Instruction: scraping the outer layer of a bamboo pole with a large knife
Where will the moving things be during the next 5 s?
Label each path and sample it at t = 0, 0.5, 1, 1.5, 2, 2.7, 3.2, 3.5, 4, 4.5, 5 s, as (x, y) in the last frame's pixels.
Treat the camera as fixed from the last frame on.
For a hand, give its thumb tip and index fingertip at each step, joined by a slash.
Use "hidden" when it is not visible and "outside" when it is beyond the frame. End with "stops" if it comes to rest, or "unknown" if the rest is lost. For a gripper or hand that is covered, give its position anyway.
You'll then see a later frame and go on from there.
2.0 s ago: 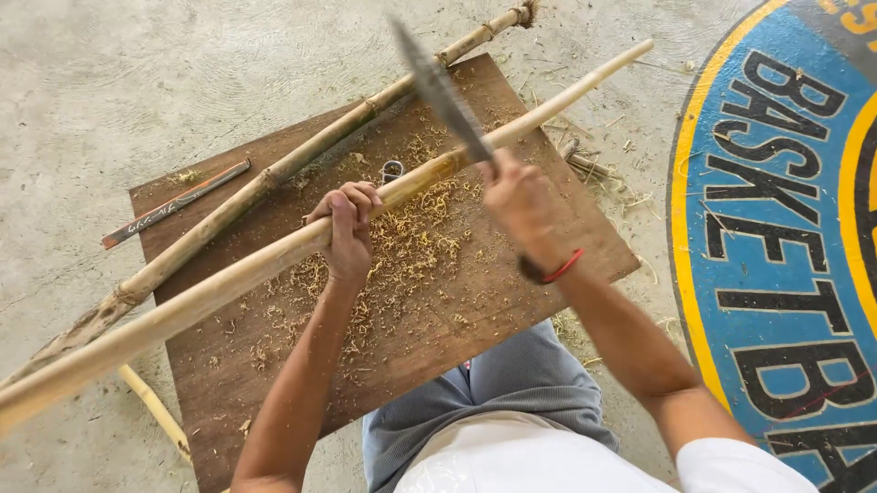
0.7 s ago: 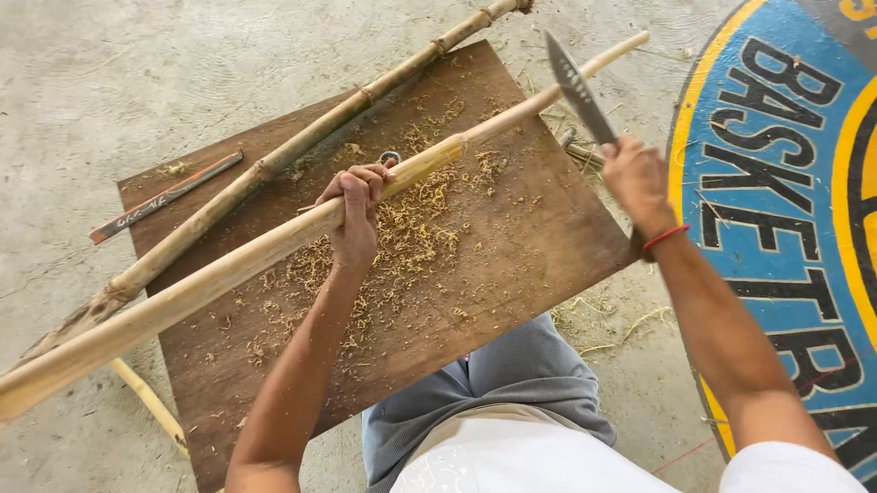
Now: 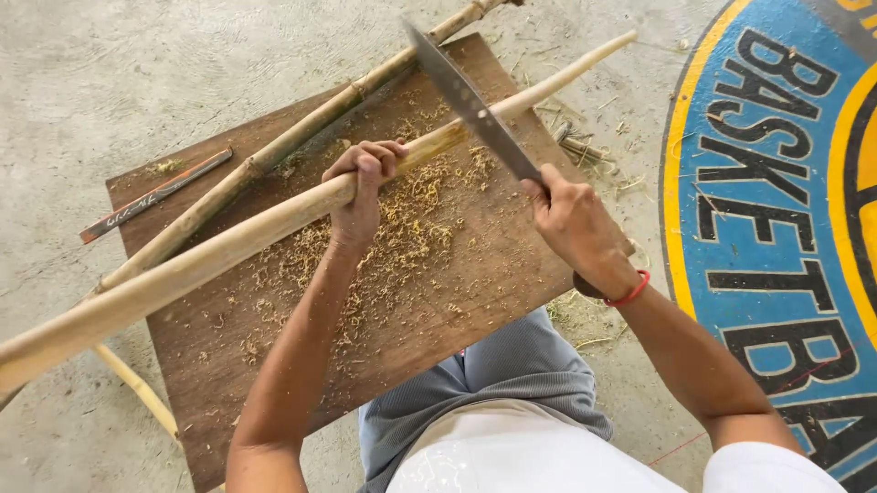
pale scraped bamboo pole: (411, 153) (426, 173) (423, 173) (427, 174) (428, 168) (432, 169) (427, 170) (430, 172) (442, 176) (460, 159) (442, 157)
large knife with perforated blade: (491, 131) (593, 95) (621, 97) (577, 107) (567, 113) (600, 87) (524, 118) (587, 84) (591, 107) (574, 118) (630, 80)
left hand: (370, 163)/(386, 171) (417, 212)/(414, 206) (410, 204)/(409, 201) (419, 209)/(417, 202) (415, 195)/(414, 192) (423, 197)/(420, 195) (414, 195)/(414, 192) (421, 201)/(420, 198) (431, 205)/(431, 198) (450, 178)/(450, 177) (399, 157)/(413, 173)
right hand: (545, 178)/(549, 190) (614, 131)/(624, 139) (629, 128)/(636, 137) (602, 134)/(610, 139) (592, 148)/(599, 154) (611, 108)/(620, 114) (565, 156)/(572, 157) (608, 113)/(622, 118) (614, 139)/(624, 145) (601, 156)/(607, 159) (646, 107)/(658, 113)

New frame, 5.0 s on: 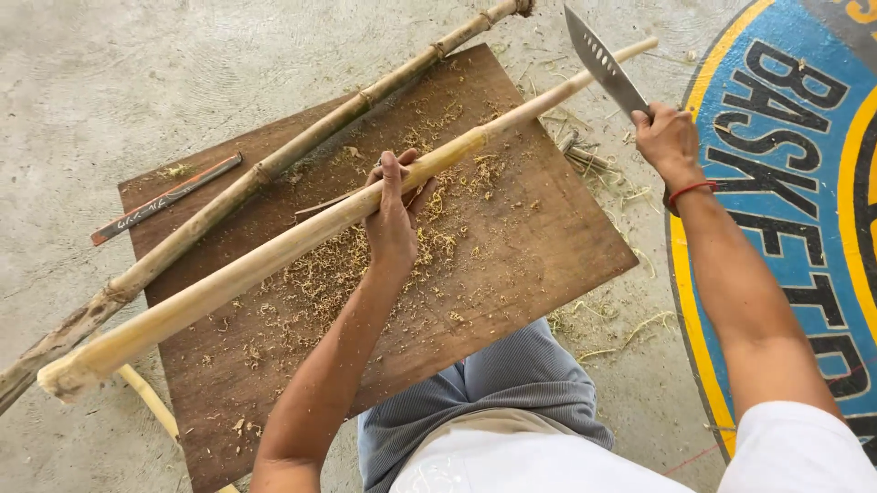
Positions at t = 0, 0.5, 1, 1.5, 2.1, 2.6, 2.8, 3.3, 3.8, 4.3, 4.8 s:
pale scraped bamboo pole: (432, 163) (438, 167) (443, 160) (452, 178) (469, 179) (452, 192) (448, 213) (387, 203) (337, 214) (339, 210) (331, 210)
large knife with perforated blade: (618, 85) (509, 111) (518, 124) (588, 90) (570, 88) (561, 88) (560, 90) (508, 69) (496, 63) (448, 59) (410, 85)
left hand: (389, 164)/(403, 179) (412, 169)/(424, 177) (413, 162)/(423, 168) (407, 210)/(419, 222) (447, 214)/(453, 224) (412, 239)/(423, 246) (416, 267)/(422, 271) (316, 247)/(331, 257) (245, 285)/(265, 288) (270, 276)/(288, 278) (269, 283)/(281, 287)
right hand: (635, 111)/(647, 118) (545, 138)/(551, 147) (555, 161)/(561, 169) (609, 120)/(619, 124) (589, 117)/(598, 127) (586, 120)/(590, 126) (587, 111)/(596, 118) (541, 105)/(543, 119) (511, 96)/(517, 107) (473, 90)/(482, 90) (441, 117)/(444, 125)

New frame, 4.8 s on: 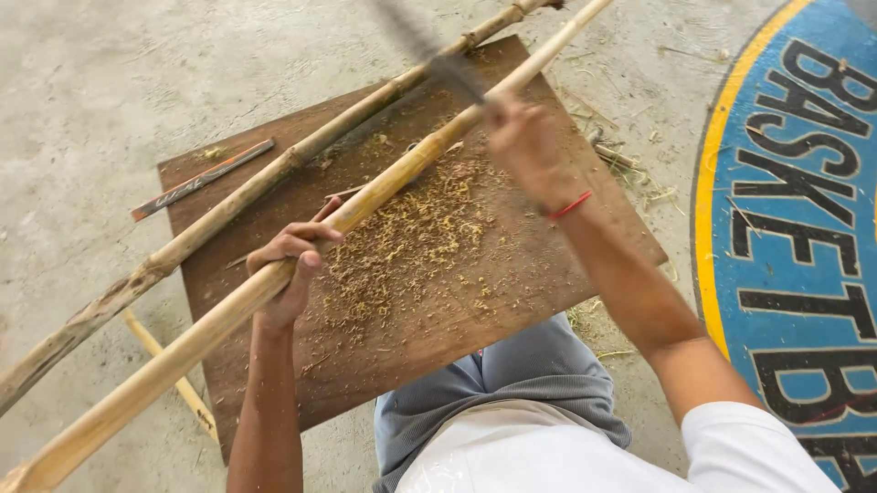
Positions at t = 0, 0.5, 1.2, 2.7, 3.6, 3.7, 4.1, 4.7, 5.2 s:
pale scraped bamboo pole: (377, 190) (354, 176) (351, 173) (332, 177) (343, 176) (336, 179) (336, 176) (344, 176) (331, 173)
large knife with perforated blade: (455, 74) (392, 90) (406, 91) (443, 76) (380, 101) (371, 99) (462, 71) (531, 62) (434, 75)
left hand: (316, 257)/(325, 262) (284, 227)/(301, 231) (250, 217)/(275, 232) (233, 194)/(262, 210) (240, 206)/(269, 227) (235, 210)/(265, 230) (218, 202)/(250, 220) (256, 209)/(272, 222) (221, 201)/(247, 219)
right hand: (484, 107)/(485, 116) (440, 123)/(438, 130) (450, 146)/(462, 158) (462, 123)/(470, 140) (436, 133)/(442, 135) (417, 134)/(428, 148) (479, 109)/(484, 124) (540, 87)/(543, 106) (460, 108)/(468, 122)

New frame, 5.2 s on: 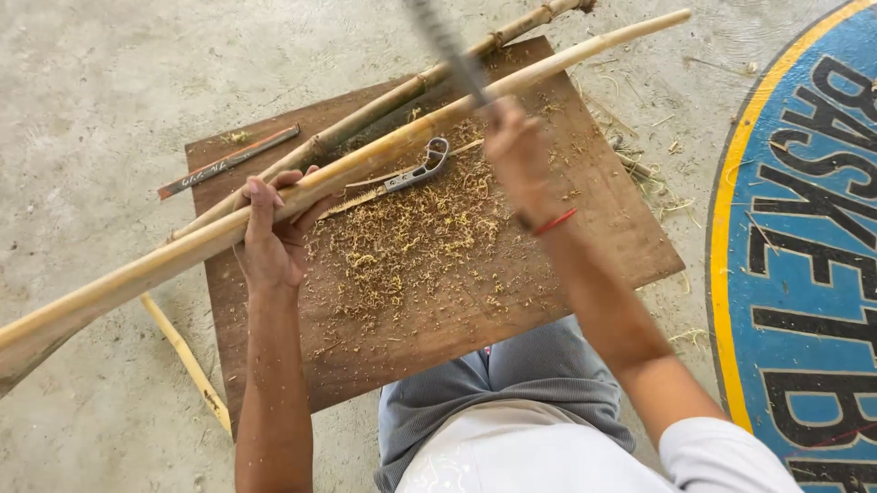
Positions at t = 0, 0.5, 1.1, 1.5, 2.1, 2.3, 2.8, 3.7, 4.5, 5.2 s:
pale scraped bamboo pole: (359, 162) (356, 154) (356, 156) (364, 154) (371, 166) (365, 168) (347, 165) (329, 187) (323, 164) (319, 172)
large knife with perforated blade: (463, 71) (354, 99) (518, 52) (410, 87) (466, 72) (421, 91) (366, 106) (593, 78) (594, 65) (558, 62)
left hand: (254, 183)/(276, 203) (249, 177)/(272, 193) (238, 171)/(267, 186) (278, 168)/(296, 178) (272, 198)/(297, 222) (256, 193)/(285, 215) (241, 181)/(277, 201) (167, 245)/(207, 271) (152, 191)/(203, 220) (140, 202)/(186, 229)
right hand: (487, 105)/(494, 119) (412, 139)/(420, 153) (531, 92)/(539, 103) (440, 135)/(447, 152) (489, 115)/(496, 132) (459, 137)/(467, 154) (422, 152)/(430, 163) (600, 104)/(602, 113) (599, 94)/(598, 110) (573, 99)/(575, 115)

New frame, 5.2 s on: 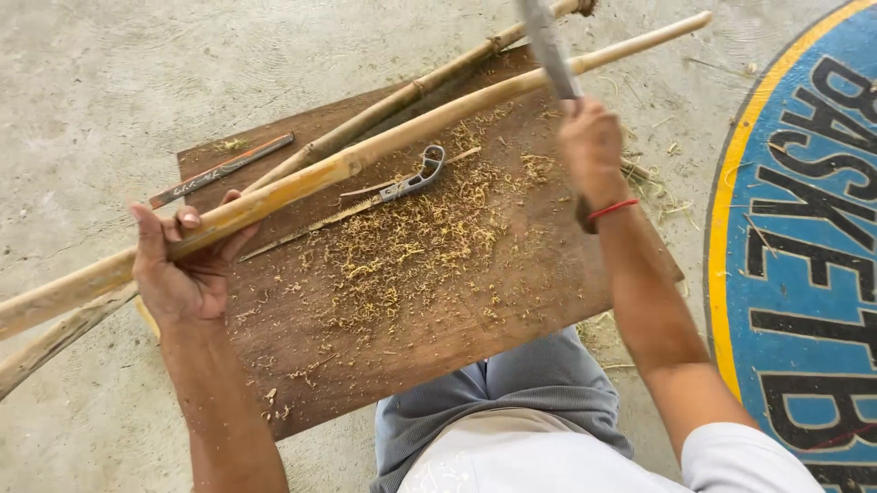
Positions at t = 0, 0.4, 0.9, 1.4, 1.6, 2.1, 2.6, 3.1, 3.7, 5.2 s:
large knife with perforated blade: (554, 63) (508, 86) (552, 86) (580, 85) (560, 91) (602, 103) (591, 104) (621, 96) (357, 166) (597, 117)
left hand: (125, 213)/(174, 240) (109, 205)/(165, 235) (130, 203)/(178, 232) (139, 264)/(180, 286) (140, 265)/(175, 276) (172, 230)/(204, 254) (169, 228)/(202, 255) (140, 225)/(188, 252) (180, 213)/(218, 236) (138, 219)/(188, 251)
right hand: (569, 101)/(572, 117) (529, 134)/(535, 141) (569, 138)/(574, 149) (599, 126)/(602, 145) (578, 134)/(581, 144) (611, 138)/(611, 152) (608, 146)/(608, 162) (635, 134)/(642, 144) (423, 212)/(433, 223) (637, 145)/(635, 132)

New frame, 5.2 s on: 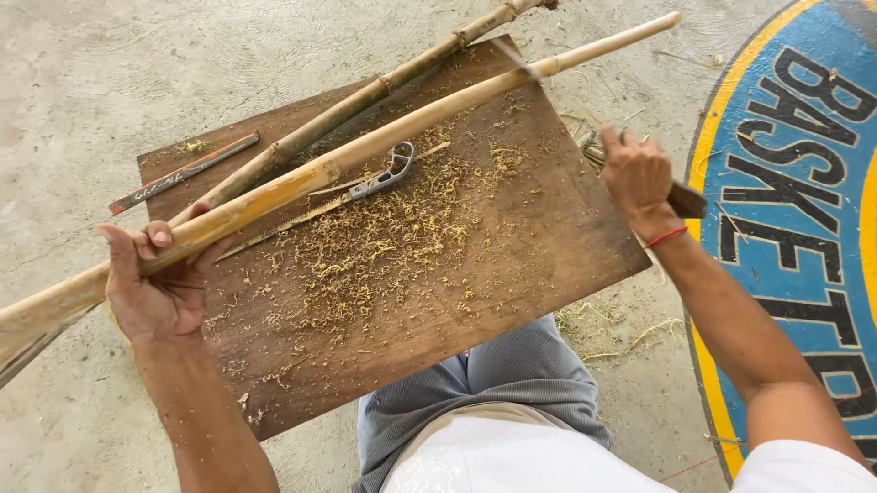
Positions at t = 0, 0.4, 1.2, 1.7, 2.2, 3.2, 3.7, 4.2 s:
pale scraped bamboo pole: (296, 183) (294, 182) (290, 189) (293, 184) (293, 185) (288, 180) (282, 169) (279, 170)
large knife with perforated blade: (569, 115) (589, 115) (410, 133) (441, 149) (588, 89) (549, 72) (422, 107) (441, 107)
left hand: (96, 233)/(152, 264) (93, 228)/(147, 258) (125, 220)/(176, 237) (123, 217)/(179, 232) (118, 225)/(166, 241) (82, 220)/(145, 224) (76, 204)/(136, 212) (64, 202)/(126, 218)
right hand: (609, 142)/(606, 130) (620, 134)/(619, 130) (467, 172)/(476, 179) (465, 205)/(473, 212) (608, 131)/(613, 140) (561, 104)/(564, 116) (464, 142)/(469, 155) (469, 150)/(478, 158)

